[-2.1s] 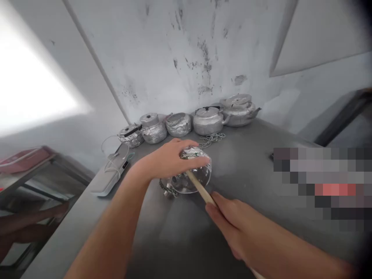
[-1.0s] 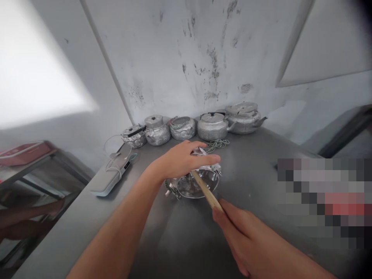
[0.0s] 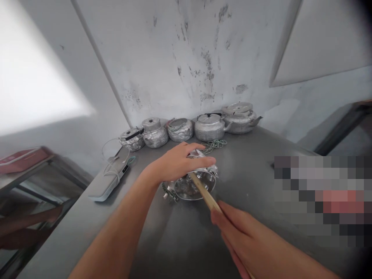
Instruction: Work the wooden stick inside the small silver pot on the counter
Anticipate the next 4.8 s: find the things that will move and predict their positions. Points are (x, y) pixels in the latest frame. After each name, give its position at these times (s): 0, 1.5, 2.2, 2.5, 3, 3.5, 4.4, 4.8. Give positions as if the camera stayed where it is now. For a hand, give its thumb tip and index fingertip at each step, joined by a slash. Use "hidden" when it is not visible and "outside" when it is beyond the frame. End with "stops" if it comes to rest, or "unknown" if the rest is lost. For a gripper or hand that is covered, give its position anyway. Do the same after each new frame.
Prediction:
right hand: (212, 210)/(222, 247) (212, 206)/(222, 240) (210, 213)/(212, 228) (211, 208)/(208, 223) (210, 208)/(219, 238) (211, 205)/(226, 243) stops

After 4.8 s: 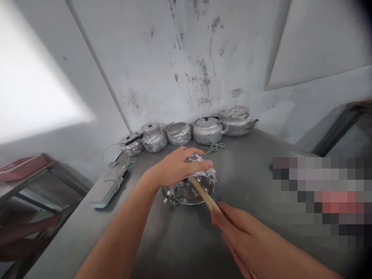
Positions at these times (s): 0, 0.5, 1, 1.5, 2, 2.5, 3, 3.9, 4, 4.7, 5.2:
right hand: (210, 212)/(224, 248) (211, 210)/(227, 249) (212, 212)/(224, 246) (210, 212)/(224, 248) (211, 211)/(225, 249) (213, 209)/(226, 250) (212, 212)/(222, 245) (210, 212)/(221, 244) (210, 211)/(221, 244) (211, 214)/(223, 249) (214, 214)/(232, 256)

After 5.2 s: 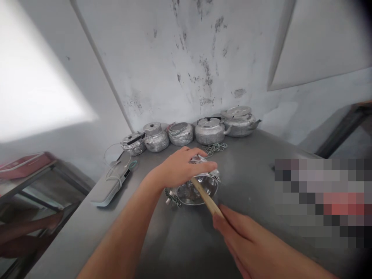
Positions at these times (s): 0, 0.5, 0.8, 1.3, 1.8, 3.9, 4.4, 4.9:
left hand: (219, 164)/(209, 157) (220, 165)/(204, 145) (219, 164)/(200, 144) (221, 163)/(201, 151) stops
right hand: (217, 215)/(235, 257) (217, 213)/(228, 249) (214, 213)/(226, 249) (215, 209)/(226, 246) (216, 209)/(227, 248) (217, 214)/(210, 229) (217, 213)/(212, 231) unknown

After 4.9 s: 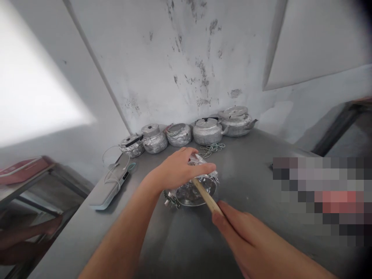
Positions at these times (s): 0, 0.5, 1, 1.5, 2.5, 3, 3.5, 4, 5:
wooden stick: (213, 207) (212, 207) (214, 205) (214, 205) (212, 207) (212, 207) (211, 208) (212, 208) (213, 216)

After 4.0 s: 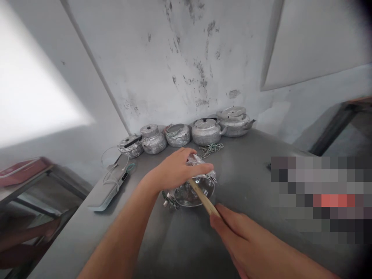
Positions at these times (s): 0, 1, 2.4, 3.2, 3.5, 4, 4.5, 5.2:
wooden stick: (210, 208) (212, 216) hidden (210, 217) (215, 214) (212, 215) (213, 213) (212, 216)
right hand: (207, 221)/(242, 256) (203, 223)/(209, 232) unknown

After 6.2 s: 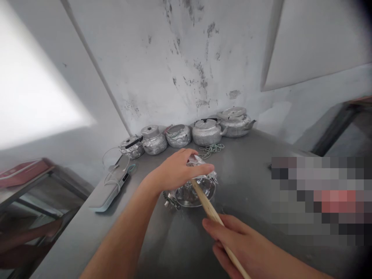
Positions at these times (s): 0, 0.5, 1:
right hand: (208, 220)/(216, 247) (195, 221)/(207, 245) (207, 220)/(212, 245)

